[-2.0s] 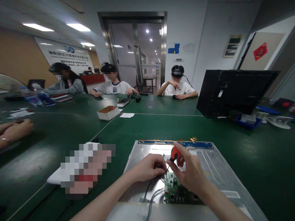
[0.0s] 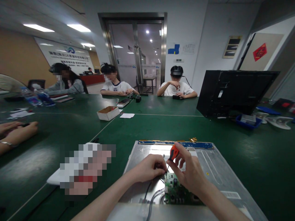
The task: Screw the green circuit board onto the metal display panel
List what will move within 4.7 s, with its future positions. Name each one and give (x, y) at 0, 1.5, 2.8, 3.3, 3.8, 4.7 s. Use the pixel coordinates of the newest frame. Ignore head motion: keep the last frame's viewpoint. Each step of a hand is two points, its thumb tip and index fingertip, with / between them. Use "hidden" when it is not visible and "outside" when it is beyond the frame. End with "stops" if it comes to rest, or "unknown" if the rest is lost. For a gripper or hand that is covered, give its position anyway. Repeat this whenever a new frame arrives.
right hand: (172, 161)/(174, 143) (173, 161)/(175, 142) (173, 162)/(174, 144) (174, 162)/(174, 144) (173, 162)/(173, 144) (172, 155)/(172, 147)

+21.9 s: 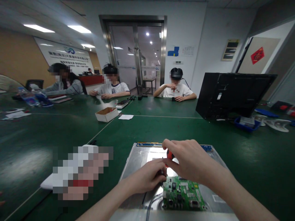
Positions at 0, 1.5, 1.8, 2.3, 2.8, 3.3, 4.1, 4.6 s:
orange and black screwdriver: (170, 156) (170, 155) (170, 155) (170, 155) (170, 155) (172, 154) (177, 148) (176, 150)
left hand: (163, 179)/(166, 177) (162, 178)/(165, 177) (162, 178)/(166, 177) (162, 178)/(166, 176) (160, 178)/(165, 177) (159, 178)/(165, 177) (159, 165)/(165, 159) (156, 162)/(158, 165)
right hand: (169, 159)/(166, 153) (171, 160)/(167, 155) (172, 161)/(166, 156) (171, 160)/(167, 155) (170, 159)/(166, 155) (172, 158)/(168, 153) (175, 151)/(174, 147) (174, 153)/(172, 149)

